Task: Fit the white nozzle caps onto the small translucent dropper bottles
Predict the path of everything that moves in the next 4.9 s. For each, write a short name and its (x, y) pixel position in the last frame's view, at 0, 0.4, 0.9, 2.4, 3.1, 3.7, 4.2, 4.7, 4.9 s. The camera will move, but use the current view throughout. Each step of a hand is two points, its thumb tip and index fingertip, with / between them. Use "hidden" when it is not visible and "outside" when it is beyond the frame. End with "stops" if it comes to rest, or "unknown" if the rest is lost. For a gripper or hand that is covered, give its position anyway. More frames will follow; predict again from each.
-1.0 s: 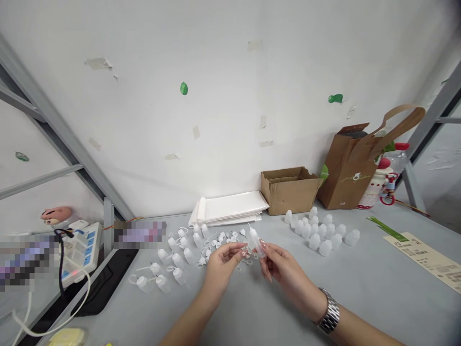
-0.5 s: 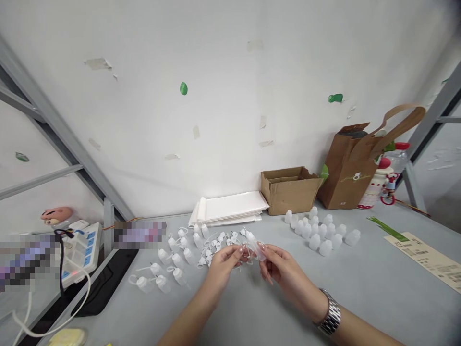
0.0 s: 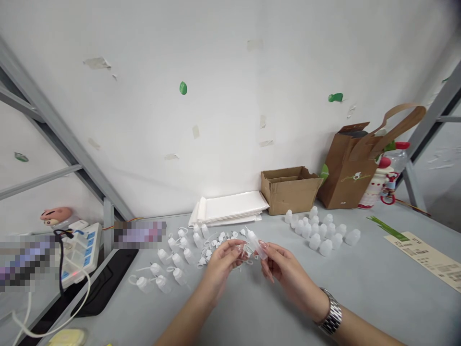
small translucent dropper bottle: (258, 247) (258, 247) (258, 247) (266, 233) (260, 243) (252, 256) (252, 254) (251, 272) (250, 277)
white nozzle cap with tether: (251, 235) (252, 235) (252, 235) (263, 222) (251, 234) (241, 248) (240, 246) (246, 263) (244, 271)
left hand: (243, 246)/(244, 244) (239, 244)/(243, 242) (240, 245)/(240, 243) (231, 238)/(232, 236) (245, 249)/(245, 240) (243, 247)/(244, 243) (241, 245)/(243, 240) (249, 268)/(250, 259) (226, 260)/(240, 255)
right hand: (261, 242)/(264, 262) (262, 241)/(267, 263) (263, 241)/(265, 262) (269, 235)/(266, 244) (259, 248)/(266, 249) (252, 261)/(257, 258) (252, 260)/(254, 260) (250, 280)/(246, 274) (248, 288)/(243, 279)

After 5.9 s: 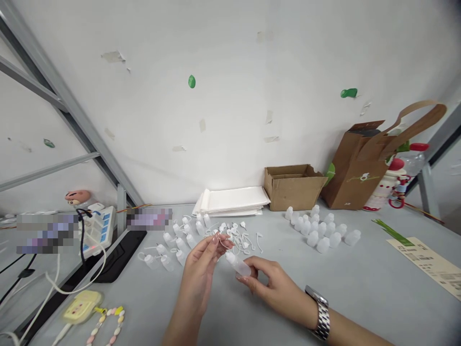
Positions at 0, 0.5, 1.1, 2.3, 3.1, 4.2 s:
left hand: (219, 236)/(225, 238) (217, 238)/(227, 237) (218, 237)/(225, 237) (221, 240)/(226, 245) (222, 243)/(225, 249) (221, 243)/(224, 243)
right hand: (240, 276)/(241, 280) (242, 273)/(242, 277) (241, 273)/(243, 279) (244, 276)/(247, 288) (244, 279)/(256, 293) (245, 276)/(255, 288)

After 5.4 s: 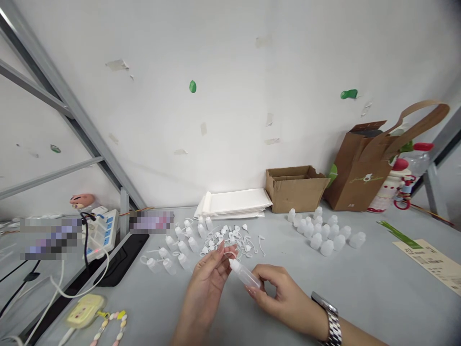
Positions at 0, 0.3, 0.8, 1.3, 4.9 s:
small translucent dropper bottle: (247, 276) (247, 276) (247, 277) (246, 276) (149, 285)
white nozzle cap with tether: (234, 264) (234, 264) (235, 264) (234, 263) (144, 279)
left hand: (223, 248)/(226, 248) (224, 247)/(227, 251) (224, 248)/(227, 251) (227, 249)/(230, 255) (150, 284)/(126, 277)

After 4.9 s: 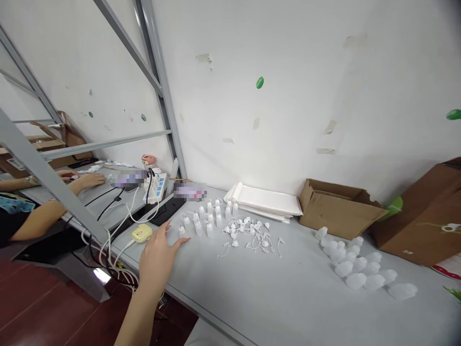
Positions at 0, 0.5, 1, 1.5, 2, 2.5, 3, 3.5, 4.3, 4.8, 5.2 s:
small translucent dropper bottle: (356, 281) (356, 281) (356, 281) (362, 281) (341, 293) (271, 276) (262, 276) (262, 278) (261, 280) (259, 281) (263, 280)
white nozzle cap with tether: (227, 246) (227, 246) (227, 246) (228, 244) (225, 244) (227, 235) (257, 256) (260, 260) (261, 264) (259, 262) (264, 265)
left hand: (184, 234)/(170, 222) (217, 251)/(217, 243) (226, 244)/(224, 237) (226, 240)/(226, 242) (225, 243)/(226, 246) (225, 237)/(225, 232) (253, 256)/(254, 256) (255, 258)/(258, 262) (258, 261)/(259, 264) (257, 260)/(254, 256) (264, 268)/(260, 262)

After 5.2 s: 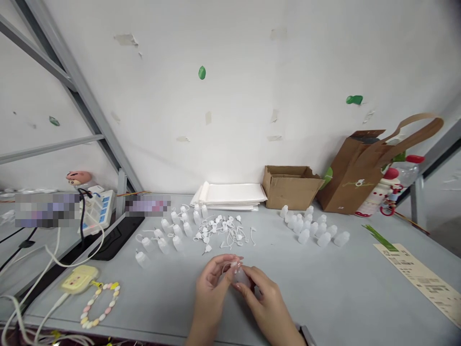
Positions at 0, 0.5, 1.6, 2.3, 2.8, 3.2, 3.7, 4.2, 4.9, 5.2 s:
right hand: (238, 282)/(232, 271) (243, 278)/(236, 265) (244, 277)/(237, 261) (245, 276)/(239, 261) (245, 278)/(238, 262) (244, 279)/(237, 263) (247, 279)/(238, 264) (244, 278)/(237, 263) (242, 279)/(237, 264) (243, 280)/(235, 267)

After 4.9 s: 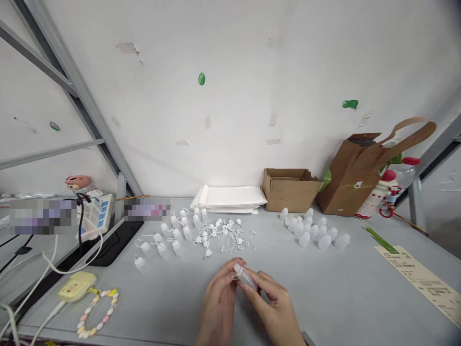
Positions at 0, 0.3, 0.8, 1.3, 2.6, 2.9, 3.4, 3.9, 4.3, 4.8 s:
left hand: (233, 272)/(239, 263) (234, 273)/(240, 263) (237, 271)/(243, 267) (236, 267)/(241, 263) (236, 268)/(237, 250) (237, 272)/(239, 252) (234, 272)/(241, 254) stops
right hand: (243, 284)/(237, 268) (244, 285)/(236, 272) (244, 290)/(234, 280) (240, 289)/(231, 269) (244, 285)/(238, 270) (245, 283)/(244, 284) (247, 284)/(242, 287) (242, 284)/(246, 291) (240, 285)/(246, 293) (238, 295)/(248, 299)

